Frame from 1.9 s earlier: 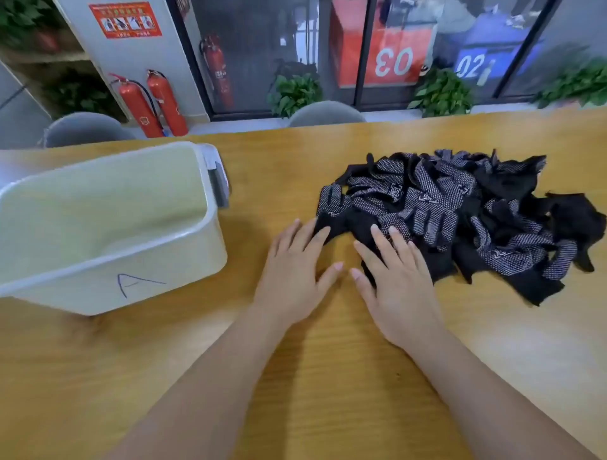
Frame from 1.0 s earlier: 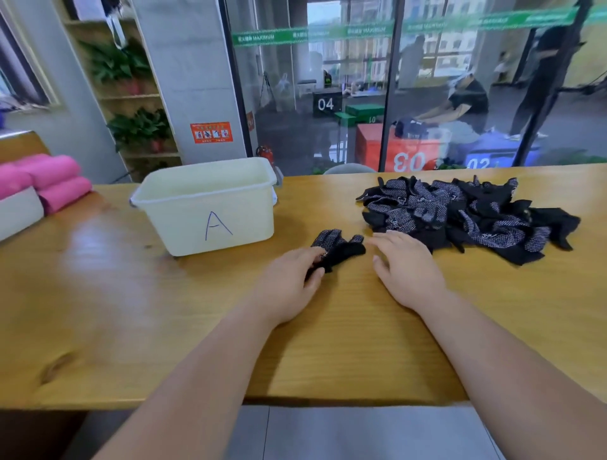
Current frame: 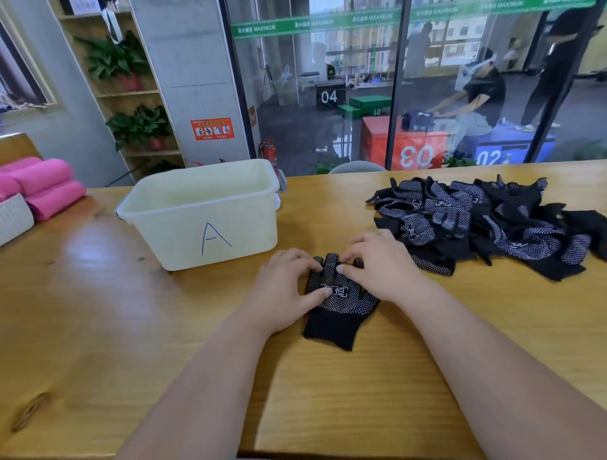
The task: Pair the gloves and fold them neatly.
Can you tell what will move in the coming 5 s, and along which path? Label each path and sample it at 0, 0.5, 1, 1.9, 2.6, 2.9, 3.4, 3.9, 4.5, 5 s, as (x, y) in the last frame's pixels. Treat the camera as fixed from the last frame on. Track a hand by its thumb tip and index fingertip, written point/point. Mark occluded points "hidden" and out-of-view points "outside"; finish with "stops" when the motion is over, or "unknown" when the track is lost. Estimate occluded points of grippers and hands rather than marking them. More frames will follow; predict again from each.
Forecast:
black dotted work glove: (340, 300) (339, 298) (322, 284) (316, 277) stops
black dotted work glove: hidden hidden (421, 252) (421, 252) (385, 247) (378, 233) (363, 233) (365, 187) (352, 265) (355, 229)
left hand: (331, 287)/(322, 270) (330, 287)/(321, 260) (332, 291)/(325, 257) (328, 284)/(320, 258) (324, 280)/(317, 257) (327, 282)/(320, 260) (325, 278)/(317, 262) (331, 291)/(319, 266) stops
right hand: (336, 265)/(340, 262) (356, 258)/(356, 244) (346, 270)/(338, 257) (376, 237)/(383, 223) (407, 226)/(397, 222) (401, 215)/(393, 205) (376, 205)/(377, 196) (382, 142)/(382, 138) (355, 289)/(353, 274) (349, 256)/(349, 237)

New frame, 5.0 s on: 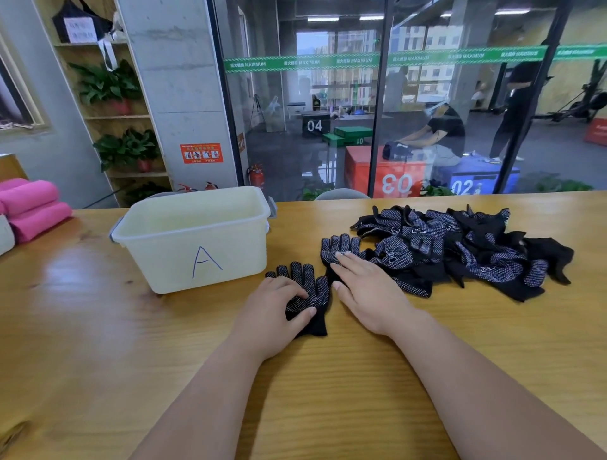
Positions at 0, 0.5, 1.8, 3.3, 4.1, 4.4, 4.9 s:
black dotted work glove: (341, 256) (329, 248) stops
black dotted work glove: (393, 254) (391, 255) (359, 259) (343, 266) stops
black dotted work glove: hidden hidden (421, 261) (397, 268) (392, 267) (404, 255) (367, 213)
right hand: (335, 279)/(334, 261) (392, 258)/(407, 248) (365, 280)/(358, 254) (387, 267)/(385, 269) (409, 264)/(405, 260) (411, 226)/(405, 221) (407, 201)/(414, 193)

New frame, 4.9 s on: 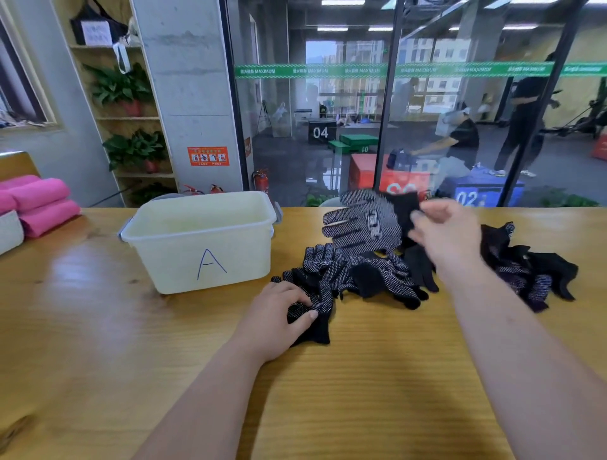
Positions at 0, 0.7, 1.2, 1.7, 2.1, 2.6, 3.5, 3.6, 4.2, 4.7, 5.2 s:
black dotted work glove: (306, 307) (306, 307) (306, 307) (306, 307) (306, 307) (306, 307) (365, 298) (345, 282) (317, 282) stops
black dotted work glove: (344, 276) (381, 263) (391, 270) (391, 270) (391, 270) (391, 270) hidden hidden hidden hidden hidden
black dotted work glove: (372, 222) (377, 251) (377, 251) (377, 251) (377, 251) (377, 251) (377, 251) (377, 251) (377, 251) hidden hidden
black dotted work glove: (510, 291) (510, 291) (512, 292) (512, 322) (449, 331) (446, 335) (446, 335) (446, 335) (391, 334) (329, 310) (335, 313)
black dotted work glove: hidden hidden hidden (518, 276) (518, 276) (518, 276) (508, 292) (508, 304) (477, 343) (389, 322) (381, 313)
left hand: (316, 311)/(312, 304) (326, 319)/(322, 302) (393, 334)/(384, 312) (405, 348)/(398, 324) (388, 352)/(388, 335) (431, 346)/(424, 311) (397, 315)/(381, 300) (377, 304)/(363, 283) (380, 343)/(371, 344) (305, 312)/(317, 298) (307, 324)/(333, 315)
right hand: (412, 212)/(419, 204) (360, 267)/(369, 255) (484, 296)/(503, 284) (478, 334)/(486, 324) (444, 345)/(435, 332) (489, 318)/(485, 300) (504, 308)/(499, 305) (498, 314)/(492, 301) (486, 342)/(467, 334) (383, 327)/(376, 307) (372, 325)/(373, 324)

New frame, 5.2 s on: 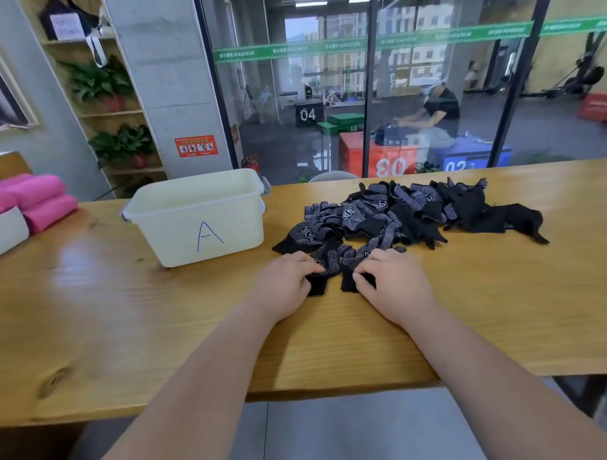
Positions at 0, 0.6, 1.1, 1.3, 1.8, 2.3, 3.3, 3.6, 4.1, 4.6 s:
black dotted work glove: (322, 267) (295, 299) (293, 298) (294, 298) (294, 299) (298, 298) (259, 289) (247, 228) (277, 302) (278, 301)
black dotted work glove: (362, 263) (362, 282) (360, 226) (371, 230) (370, 297) (360, 295) stops
left hand: (299, 280)/(322, 271) (290, 303)/(293, 299) (288, 302)/(290, 295) (290, 303)/(291, 295) (295, 304)/(294, 291) (300, 301)/(301, 281) (238, 218)/(232, 242) (235, 178)/(234, 197) (288, 316)/(288, 290) (300, 285)/(277, 262)
right hand: (356, 273)/(357, 275) (361, 289)/(364, 291) (368, 179)/(365, 181) (366, 243)/(364, 245) (356, 290)/(356, 267) (350, 270)/(343, 259) (343, 289)/(334, 285) (349, 279)/(338, 276) (345, 287)/(345, 270) (328, 276)/(344, 252)

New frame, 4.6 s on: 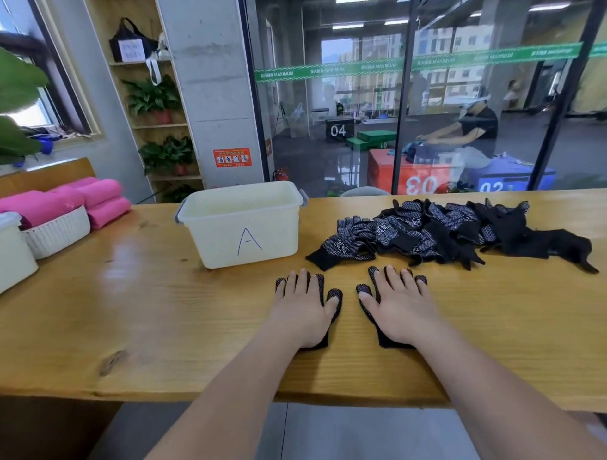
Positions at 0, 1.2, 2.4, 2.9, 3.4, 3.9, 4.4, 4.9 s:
black dotted work glove: (311, 308) (314, 314) (369, 319) (364, 310) (393, 274) (388, 257) (366, 290) (366, 299)
black dotted work glove: (391, 308) (383, 324) (393, 308) (393, 308) (393, 308) (393, 308) (393, 308) hidden
left hand: (333, 295)/(312, 271) (318, 300)/(318, 286) (355, 297)/(358, 295) (347, 317)/(332, 278) (352, 328)/(349, 297) (353, 329)/(339, 301) (354, 326)/(338, 297) (360, 332)/(337, 295)
right hand: (362, 288)/(378, 266) (373, 301)/(368, 282) (387, 312)/(386, 305) (391, 314)/(385, 279) (410, 248)/(402, 225) (395, 218)/(389, 203) (376, 318)/(370, 308) (373, 325)/(368, 318)

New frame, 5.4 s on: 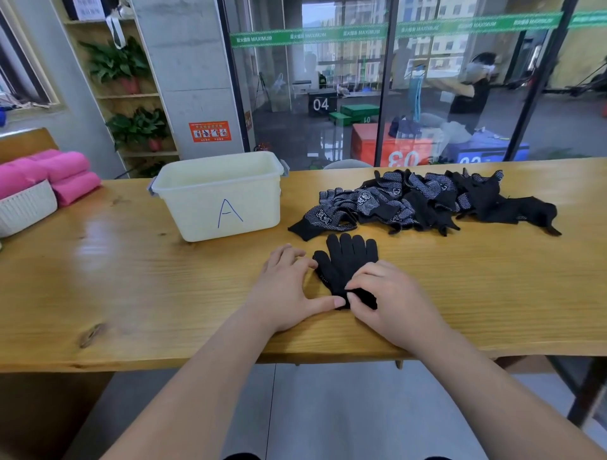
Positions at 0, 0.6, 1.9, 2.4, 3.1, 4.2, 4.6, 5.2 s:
black dotted work glove: (346, 268) (346, 268) (340, 286) (341, 277) (339, 269) (339, 268) stops
left hand: (343, 298)/(316, 264) (341, 291)/(318, 254) (316, 273)/(317, 258) (335, 291)/(327, 273) (338, 301)/(329, 290) (325, 287)/(324, 279) (325, 284)/(326, 280) (326, 281)/(326, 265)
right hand: (351, 294)/(349, 291) (352, 277)/(351, 251) (323, 259)/(329, 234) (349, 289)/(348, 279) (345, 307)/(350, 297) (354, 286)/(356, 277) (357, 283)/(356, 283) (354, 284)/(352, 270)

